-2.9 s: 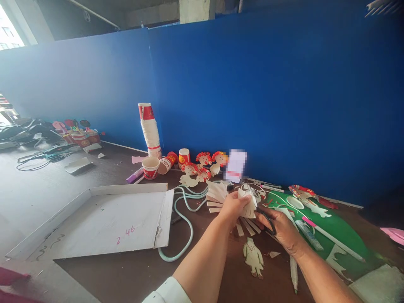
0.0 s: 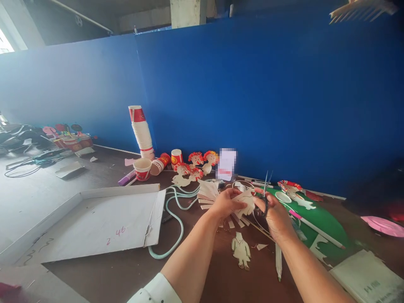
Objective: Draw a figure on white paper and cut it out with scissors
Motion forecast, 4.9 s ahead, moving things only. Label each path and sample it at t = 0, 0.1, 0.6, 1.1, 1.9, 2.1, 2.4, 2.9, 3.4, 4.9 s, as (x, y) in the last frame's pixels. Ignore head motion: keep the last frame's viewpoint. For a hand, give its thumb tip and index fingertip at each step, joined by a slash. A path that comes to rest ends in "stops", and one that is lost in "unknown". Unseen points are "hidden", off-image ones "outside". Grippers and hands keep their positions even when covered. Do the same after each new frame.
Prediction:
white paper piece: (246, 201) (246, 202) (245, 190) (231, 179) (235, 179) stops
black-handled scissors: (264, 197) (263, 197) (264, 198) (249, 201) (247, 204) stops
left hand: (250, 205)/(242, 195) (251, 206)/(243, 195) (249, 193)/(246, 193) (236, 183)/(233, 187) (239, 185)/(236, 190) stops
right hand: (255, 198)/(254, 188) (254, 199)/(253, 188) (252, 198)/(252, 189) (242, 202)/(238, 200) (240, 206)/(236, 208) (240, 206)/(241, 214) (241, 205)/(242, 214) (240, 205)/(242, 215) (240, 206)/(245, 218) (240, 203)/(239, 210)

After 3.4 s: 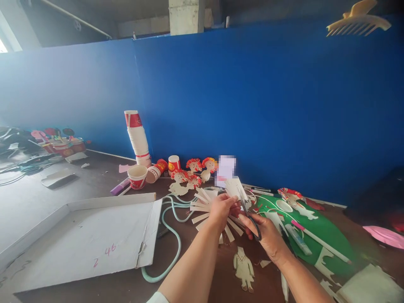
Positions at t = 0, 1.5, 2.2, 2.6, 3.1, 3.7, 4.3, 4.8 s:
right hand: (241, 218)/(246, 231) (241, 215)/(240, 223) (242, 218)/(239, 221) (241, 217)/(238, 217) (241, 216)/(236, 216) (241, 215)/(239, 220) stops

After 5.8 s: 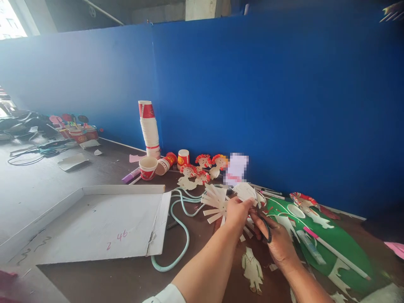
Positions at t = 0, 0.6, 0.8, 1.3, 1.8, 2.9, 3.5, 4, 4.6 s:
white paper piece: (246, 193) (245, 192) (245, 193) (244, 192) (246, 193) (245, 193) (246, 193) (246, 193) (259, 191)
black-handled scissors: (261, 218) (261, 218) (260, 218) (259, 218) (261, 218) (261, 218) (262, 217) (263, 217) (269, 214)
left hand: (253, 199)/(254, 203) (253, 199)/(254, 201) (253, 199)/(253, 202) (253, 200)/(253, 201) (255, 200)/(254, 201) (253, 200)/(253, 201) (252, 200)/(254, 201) (252, 201)/(253, 201) (246, 190)/(242, 175)
right hand: (252, 215)/(251, 225) (251, 217)/(248, 220) (251, 218)/(248, 220) (251, 217)/(248, 220) (252, 216)/(251, 225) (252, 215)/(249, 222) (252, 217)/(251, 224) (253, 216)/(250, 221) (261, 209)/(260, 219)

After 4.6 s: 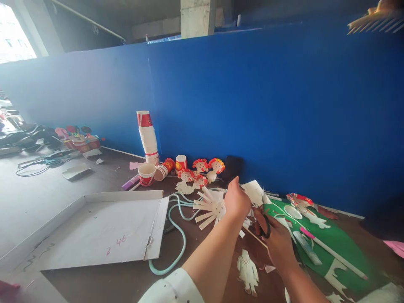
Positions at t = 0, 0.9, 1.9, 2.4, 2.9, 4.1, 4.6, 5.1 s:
white paper piece: (253, 193) (257, 191) (252, 193) (246, 192) stops
left hand: (242, 193)/(237, 178) (237, 190)/(238, 167) (252, 195)/(251, 198) stops
right hand: (255, 211)/(255, 221) (258, 208)/(255, 208) (253, 215)/(247, 211) (250, 217)/(245, 212) (250, 218)/(245, 213) (251, 218)/(256, 233) stops

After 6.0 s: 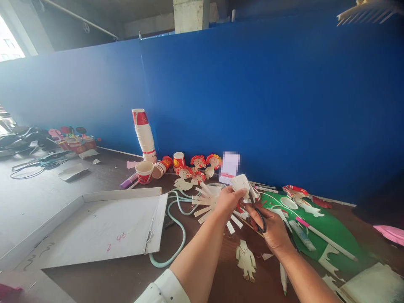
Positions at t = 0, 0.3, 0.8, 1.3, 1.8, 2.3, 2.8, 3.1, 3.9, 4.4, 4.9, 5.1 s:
right hand: (248, 207)/(251, 222) (246, 208)/(245, 215) (247, 209)/(251, 221) (248, 209)/(254, 223) (248, 209)/(249, 218) (248, 210)/(250, 220) (247, 209)/(248, 220) (249, 207)/(251, 222) (248, 206)/(251, 221) (248, 207)/(247, 216) stops

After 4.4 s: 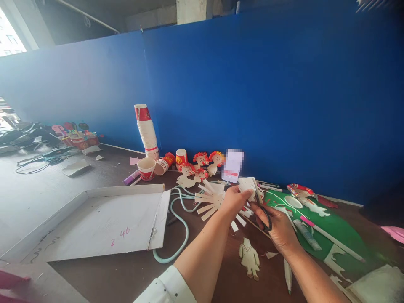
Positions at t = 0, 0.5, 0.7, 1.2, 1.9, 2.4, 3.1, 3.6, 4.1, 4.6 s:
right hand: (252, 205)/(251, 214) (252, 206)/(251, 215) (252, 207)/(253, 217) (251, 206)/(254, 219) (252, 206)/(252, 213) (252, 205)/(252, 212) (251, 206)/(249, 200) (254, 204)/(251, 208) (254, 205)/(252, 210) (252, 205)/(254, 213)

